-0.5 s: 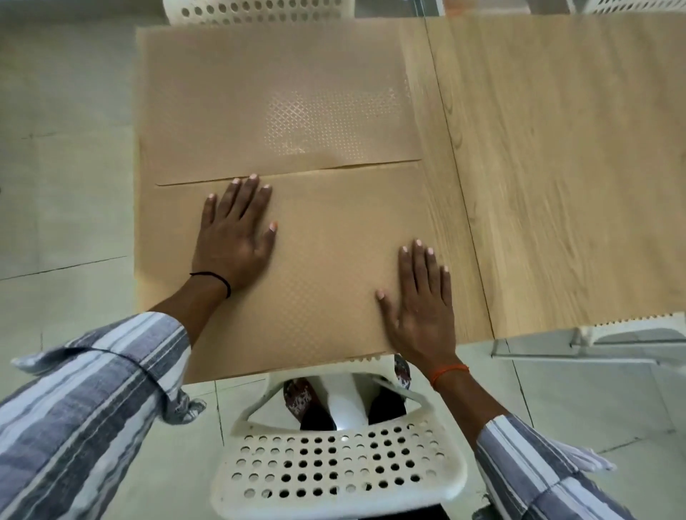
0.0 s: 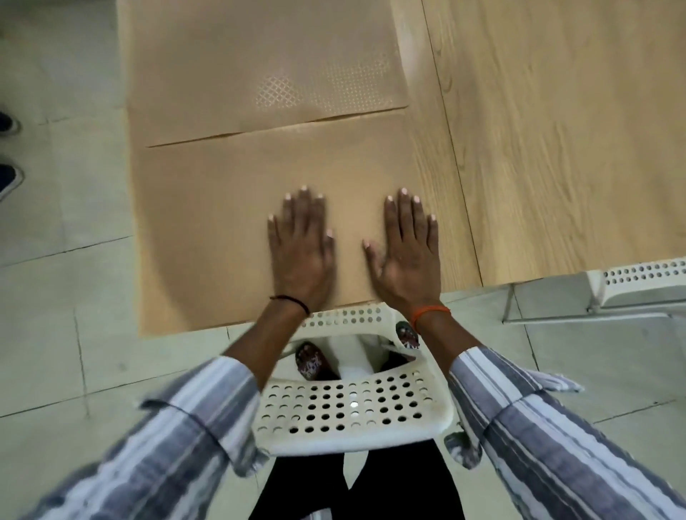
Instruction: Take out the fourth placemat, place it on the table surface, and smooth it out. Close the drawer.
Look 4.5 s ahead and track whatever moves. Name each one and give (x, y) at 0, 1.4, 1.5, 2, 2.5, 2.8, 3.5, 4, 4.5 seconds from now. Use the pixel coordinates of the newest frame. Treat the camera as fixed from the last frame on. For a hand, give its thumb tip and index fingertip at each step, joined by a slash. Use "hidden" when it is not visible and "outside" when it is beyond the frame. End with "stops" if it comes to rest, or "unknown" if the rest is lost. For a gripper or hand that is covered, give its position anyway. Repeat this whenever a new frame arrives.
left hand: (326, 233)/(313, 196) (191, 270)/(175, 235) (195, 262)/(176, 229) (199, 190)/(181, 158) (166, 227)/(148, 202) (106, 224)/(117, 204) unknown
right hand: (370, 240)/(397, 200) (295, 244)/(310, 200) (297, 246)/(311, 203) (297, 245)/(311, 200) (289, 246)/(309, 207) (231, 239)/(246, 205) unknown

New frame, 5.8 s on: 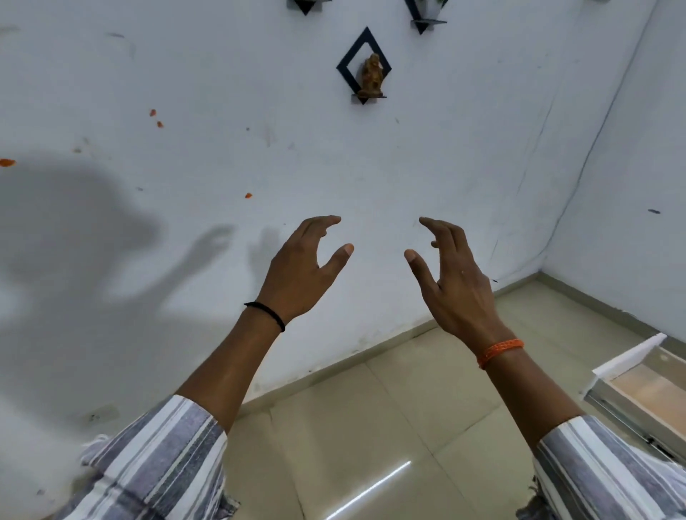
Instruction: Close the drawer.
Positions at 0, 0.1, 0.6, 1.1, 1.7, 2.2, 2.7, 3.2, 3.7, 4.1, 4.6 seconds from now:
white drawer with metal handle: (648, 395) (648, 395) (648, 395) (648, 395) (648, 395) (648, 395) (648, 395) (648, 395) (679, 409) outside outside
left hand: (348, 246)/(339, 221) (356, 232)/(351, 211) (436, 174)/(435, 165) (504, 162)/(508, 158) (581, 170)/(593, 169) outside outside (649, 320)/(644, 328) (679, 338)/(672, 344) outside outside
right hand: (411, 251)/(424, 219) (414, 234)/(427, 209) (473, 178)/(487, 164) (534, 167)/(551, 160) (598, 172)/(624, 170) outside outside (610, 339)/(603, 348) (621, 372)/(613, 373) (658, 406)/(651, 409) outside

